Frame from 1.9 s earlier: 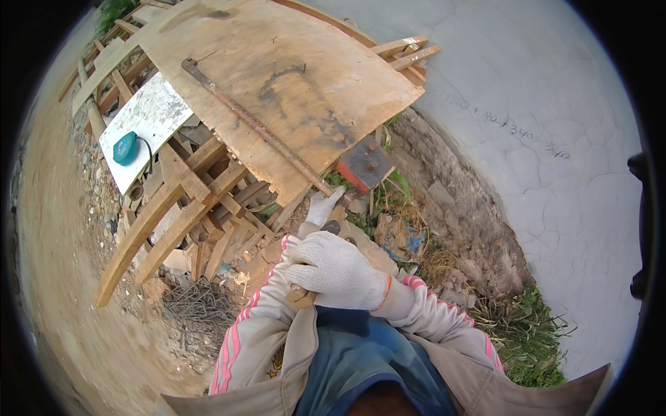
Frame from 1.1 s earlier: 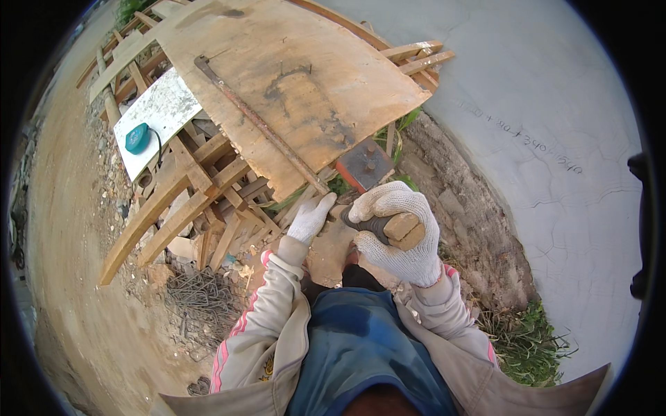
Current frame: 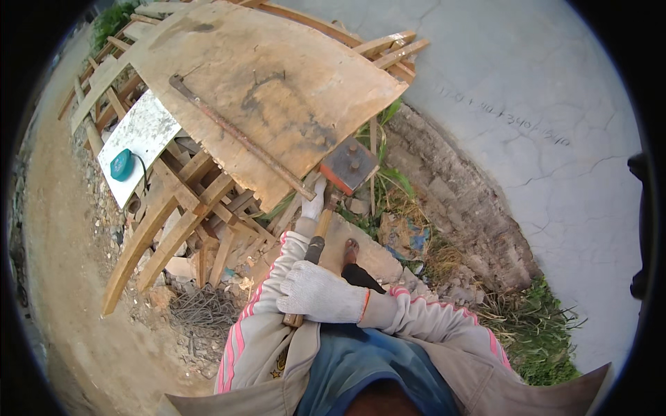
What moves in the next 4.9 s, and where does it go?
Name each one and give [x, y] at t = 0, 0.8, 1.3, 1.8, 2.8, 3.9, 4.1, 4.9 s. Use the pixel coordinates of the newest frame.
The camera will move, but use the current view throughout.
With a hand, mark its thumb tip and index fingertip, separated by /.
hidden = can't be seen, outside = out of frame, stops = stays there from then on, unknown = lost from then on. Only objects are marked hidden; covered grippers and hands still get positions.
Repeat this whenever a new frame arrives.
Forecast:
claw hammer with black-wrapped wooden handle: [313, 253] [316, 257] [352, 272] [329, 249] [309, 226] [328, 231] [320, 240] [308, 234]
left hand: [322, 177]/[320, 175] [303, 187]/[307, 192] [303, 217]/[299, 216] [315, 242]/[310, 232] [318, 234]/[313, 218] [330, 237]/[323, 236] [324, 250]/[324, 232] [300, 243]/[298, 249]
right hand: [295, 310]/[285, 305] [318, 299]/[306, 274] [392, 334]/[379, 285] [322, 266]/[328, 251] [271, 261]/[268, 253] [288, 301]/[280, 283] [353, 239]/[343, 232] [333, 206]/[325, 220]

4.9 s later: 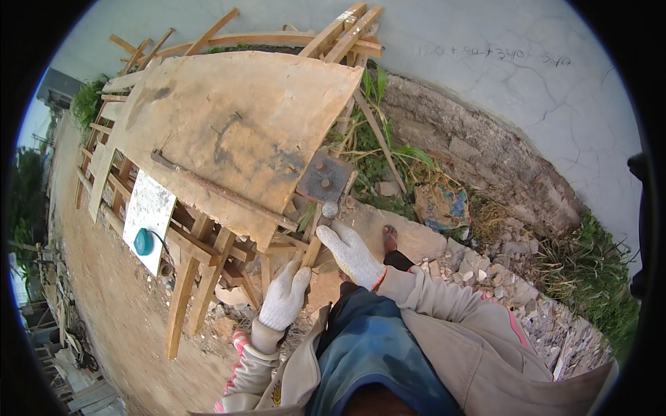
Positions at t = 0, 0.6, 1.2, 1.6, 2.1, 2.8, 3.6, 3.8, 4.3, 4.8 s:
claw hammer with black-wrapped wooden handle: [309, 258] [319, 260] [323, 267] [320, 295] [323, 313] [411, 251] [422, 160] [395, 165] [396, 164] [397, 147]
left hand: [303, 268]/[306, 272] [316, 275]/[308, 270] [325, 284]/[316, 278] [318, 309]/[324, 306] [304, 260]/[320, 256] [205, 139]/[202, 140] [317, 216]/[315, 221] [306, 209]/[301, 218] [324, 193]/[302, 201] [322, 188]/[295, 202]
right hand: [321, 228]/[324, 238] [332, 234]/[325, 232] [333, 234]/[326, 235] [322, 279]/[326, 275] [328, 298]/[318, 274] [452, 231]/[434, 201] [373, 132]/[378, 143] [358, 153]/[357, 160] [376, 155]/[368, 163] [393, 162]/[381, 151]

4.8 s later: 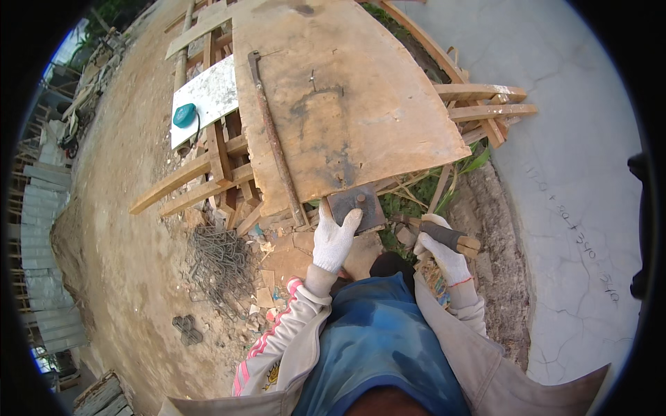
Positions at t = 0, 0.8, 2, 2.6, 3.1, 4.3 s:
claw hammer with black-wrapped wooden handle: [435, 232] [431, 180] [441, 172] [444, 149] [424, 148] [459, 150]
left hand: [351, 209]/[324, 196] [309, 197]/[319, 198] [292, 201]/[303, 201] [291, 200]/[301, 200] [296, 201]/[303, 201] [302, 202]/[309, 204]
right hand: [420, 240]/[422, 223] [426, 155]/[433, 147] [440, 152]/[444, 149] [425, 147]/[434, 138] [408, 153]/[418, 134] [432, 144]/[442, 139]

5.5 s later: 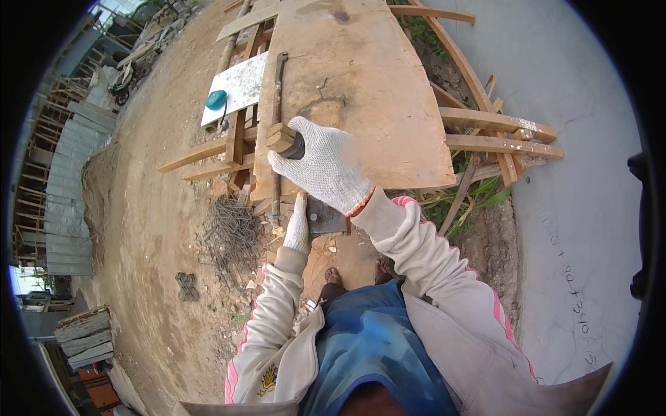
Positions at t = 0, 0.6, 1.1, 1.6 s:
claw hammer with black-wrapped wooden handle: [291, 147] [400, 190] [441, 227] [451, 252]
left hand: [299, 194]/[315, 195] [361, 224]/[375, 220] [392, 229]/[397, 232] [307, 132]/[269, 107]
right hand: [269, 156]/[290, 132] [399, 155]/[408, 150] [470, 192]/[473, 188] [445, 220]/[455, 221]

